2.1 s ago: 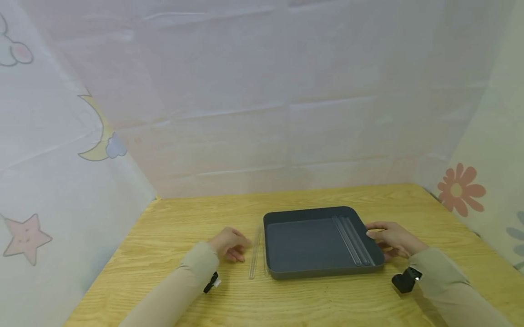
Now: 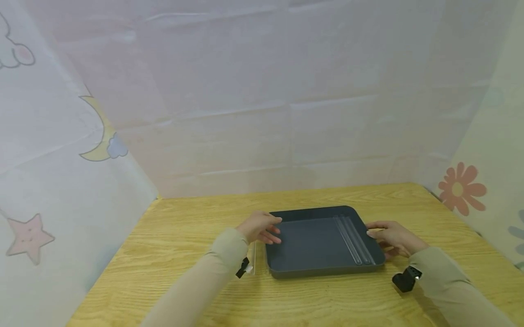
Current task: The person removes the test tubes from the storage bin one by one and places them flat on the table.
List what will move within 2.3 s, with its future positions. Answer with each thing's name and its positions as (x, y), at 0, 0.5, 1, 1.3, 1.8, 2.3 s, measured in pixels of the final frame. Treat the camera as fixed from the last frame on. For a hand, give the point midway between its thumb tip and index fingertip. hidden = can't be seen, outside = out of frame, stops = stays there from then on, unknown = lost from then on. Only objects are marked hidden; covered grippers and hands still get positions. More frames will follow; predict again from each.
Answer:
left hand: (286, 222) (295, 219) (307, 219) (312, 220) (318, 218) (328, 224)

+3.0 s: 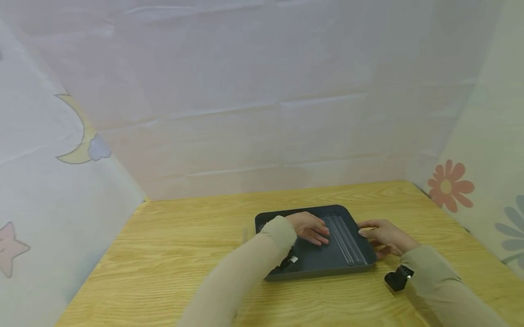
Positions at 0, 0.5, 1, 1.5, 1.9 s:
left hand: (333, 227) (335, 226) (345, 229) (348, 230) (337, 221)

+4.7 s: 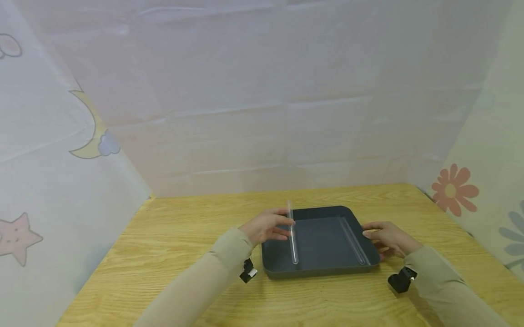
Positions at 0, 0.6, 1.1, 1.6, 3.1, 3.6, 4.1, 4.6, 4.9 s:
clear glass test tube: (292, 233) (284, 235) (278, 236) (272, 238) (246, 242) (240, 244) (237, 248) stops
left hand: (297, 216) (289, 218) (282, 218) (276, 221) (250, 225) (245, 229) (244, 234) (242, 238) (240, 240)

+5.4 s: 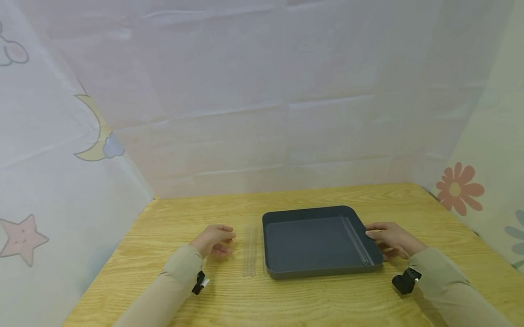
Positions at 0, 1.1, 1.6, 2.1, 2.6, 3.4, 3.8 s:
left hand: (239, 235) (270, 224) (286, 220) (293, 219) (305, 218) (328, 216) (333, 218)

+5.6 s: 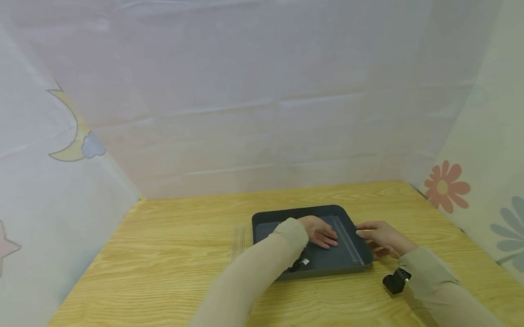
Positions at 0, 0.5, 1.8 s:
clear glass test tube: (345, 240) (345, 240) (335, 233)

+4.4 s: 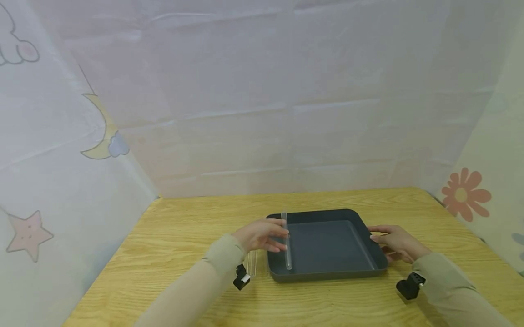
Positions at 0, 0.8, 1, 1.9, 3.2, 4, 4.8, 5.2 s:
clear glass test tube: (287, 241) (265, 243) (258, 242) (241, 246) (229, 252) (227, 251) (228, 256) (228, 256)
left hand: (293, 228) (270, 230) (263, 229) (248, 233) (234, 241) (235, 242) (233, 234) (248, 231)

